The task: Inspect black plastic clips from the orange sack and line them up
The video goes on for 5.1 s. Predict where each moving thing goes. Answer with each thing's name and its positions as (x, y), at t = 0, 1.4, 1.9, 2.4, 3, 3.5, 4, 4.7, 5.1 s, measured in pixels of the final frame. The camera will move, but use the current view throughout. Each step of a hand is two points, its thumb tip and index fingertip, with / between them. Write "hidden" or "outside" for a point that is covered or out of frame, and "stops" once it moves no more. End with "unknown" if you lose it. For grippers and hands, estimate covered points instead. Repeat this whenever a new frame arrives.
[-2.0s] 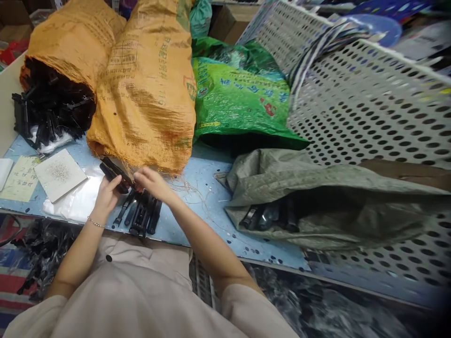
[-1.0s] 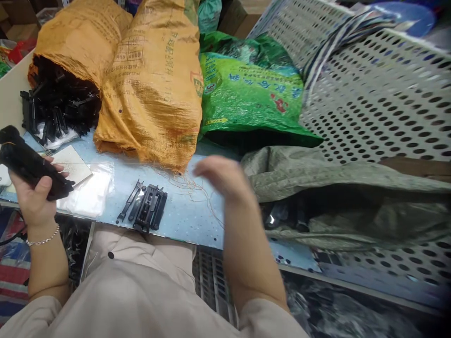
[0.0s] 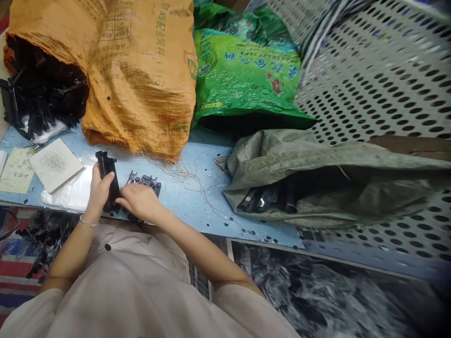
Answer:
orange woven sack with printed logo: (143, 75) (158, 23) (148, 31) (147, 30) (148, 31) (150, 32) (148, 33) (142, 72) (142, 72)
bunch of black plastic clips: (108, 178) (111, 192) stops
left hand: (114, 173)/(108, 162) (113, 50)/(109, 57) (103, 69)/(100, 71) (97, 80)/(95, 81) (94, 117)/(85, 107) (85, 91)/(88, 100) (85, 101)/(85, 98) (126, 143)/(128, 125) (152, 173)/(149, 150)
right hand: (117, 192)/(124, 194) (188, 75)/(183, 84) (187, 89)/(184, 94) (188, 86)/(185, 92) (173, 139)/(181, 119) (174, 103)/(169, 107) (172, 104)/(171, 104) (158, 149)/(160, 139) (182, 141)/(191, 138)

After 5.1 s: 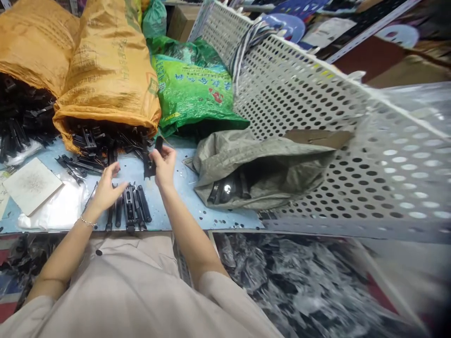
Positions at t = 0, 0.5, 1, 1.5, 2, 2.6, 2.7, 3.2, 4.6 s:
black plastic clip set: (152, 158) (118, 187) (101, 198) (89, 201) (102, 200) (82, 189) (76, 193) (81, 190) (68, 209)
left hand: (128, 181)/(123, 160) (125, 192)/(122, 184) (103, 199)/(91, 178) (93, 197)/(99, 195) (87, 213)/(80, 196) (64, 203)/(63, 206) (71, 207)/(65, 208) (67, 209)/(59, 212) (81, 237)/(83, 216)
right hand: (151, 150)/(158, 146) (128, 169)/(126, 175) (111, 215)/(114, 223) (138, 204)/(139, 188) (110, 210)/(112, 197) (88, 195)/(83, 202) (81, 197)/(78, 204) (87, 195)/(88, 200) (81, 232)/(75, 216)

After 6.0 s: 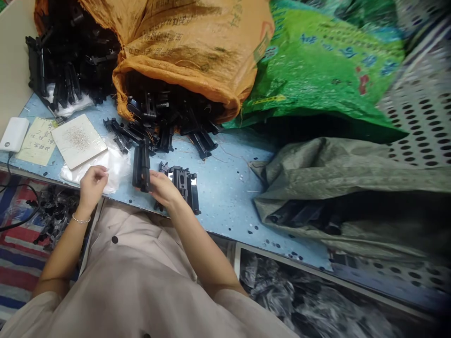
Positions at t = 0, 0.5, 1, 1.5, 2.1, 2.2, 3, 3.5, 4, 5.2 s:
black plastic clip set: (142, 166) (132, 180) (116, 186) hidden hidden hidden hidden hidden hidden hidden
black plastic clip set: (166, 185) (166, 185) (166, 185) (163, 185) (143, 170) (135, 163) (128, 161) (127, 188) (67, 224) hidden
black plastic clip set: (181, 185) (181, 185) (181, 185) (181, 185) (181, 185) (181, 185) (181, 185) (181, 185) (184, 192) (147, 167)
small clear plastic bag: hidden hidden hidden hidden (109, 168) (110, 168) (109, 172) (117, 175) (68, 224) hidden
left hand: (108, 175)/(109, 175) (113, 193)/(125, 178) (120, 219)/(136, 207) (63, 213)/(59, 215) (106, 167)/(103, 171) (106, 168)/(104, 170) (101, 175)/(101, 177) (106, 186)/(116, 165) (62, 224)/(64, 219) (114, 171)/(110, 172)
right hand: (137, 174)/(136, 175) (133, 186)/(132, 190) (120, 200)/(116, 199) (161, 188)/(166, 179) (147, 181)/(142, 178) (136, 175)/(132, 175) (127, 173)/(128, 173) (132, 198)/(133, 199) (182, 180)/(178, 168) (148, 176)/(144, 178)

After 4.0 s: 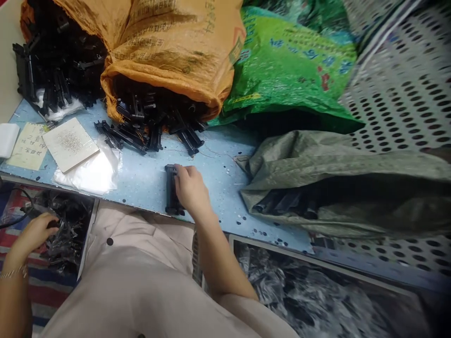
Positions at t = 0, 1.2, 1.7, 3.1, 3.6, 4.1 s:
black plastic clip set: (173, 189) (136, 166) (124, 160) (114, 178) (60, 224) hidden
black plastic clip set: (184, 189) (184, 189) (184, 189) (184, 189) (183, 189) (164, 180)
small clear plastic bag: hidden (106, 169) (106, 171) (115, 171) (61, 223) hidden
left hand: (57, 229)/(59, 224) (107, 173)/(103, 173) (94, 176)/(102, 169) (114, 203)/(122, 183) (55, 222)/(57, 217) (112, 185)/(106, 184)
right hand: (172, 177)/(168, 166) (139, 176)/(136, 177) (128, 175)/(128, 178) (122, 188)/(120, 193) (187, 177)/(182, 171) (168, 188)/(163, 186)

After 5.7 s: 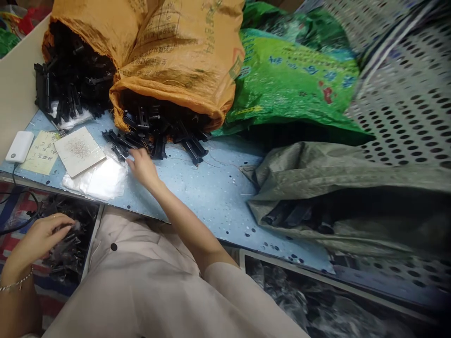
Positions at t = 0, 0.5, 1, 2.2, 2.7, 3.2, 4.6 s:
black plastic clip: (133, 148) (135, 163) (150, 195) (168, 202) (168, 202) hidden hidden
black plastic clip: hidden hidden hidden (161, 178) (147, 183) hidden hidden
black plastic clip: hidden (195, 143) (195, 143) (195, 143) (195, 143) (192, 171) hidden
left hand: (68, 225)/(75, 222) (106, 199)/(109, 188) (158, 188)/(150, 168) (170, 183)/(163, 165) (151, 178)/(145, 182) (176, 178)/(172, 163) (159, 162)/(164, 155)
right hand: (128, 162)/(126, 157) (136, 177)/(135, 173) (166, 173)/(159, 181) (173, 166)/(168, 172) (188, 158)/(184, 159) (204, 183)/(196, 182) (179, 172)/(167, 184)

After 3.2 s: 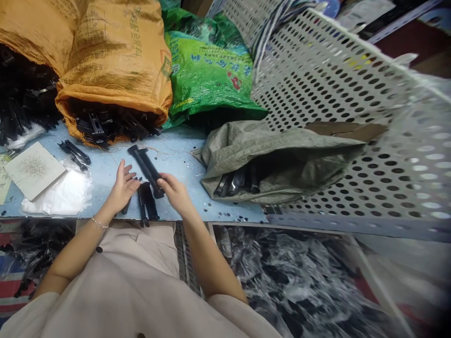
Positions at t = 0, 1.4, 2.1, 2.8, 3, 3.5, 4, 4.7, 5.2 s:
bunch of black plastic clips: hidden (119, 178) (104, 177) (89, 176) (96, 178) (100, 185) (88, 187) (79, 180) (85, 200)
left hand: (133, 179)/(129, 166) (113, 169)/(119, 160) unknown
right hand: (160, 178)/(155, 178) (134, 174)/(129, 186) (117, 190)/(122, 196) (95, 176)/(101, 191) (107, 179)/(114, 182) (111, 181)/(115, 193) (95, 210)/(96, 195) (86, 185)/(88, 188) (97, 199)/(86, 208)

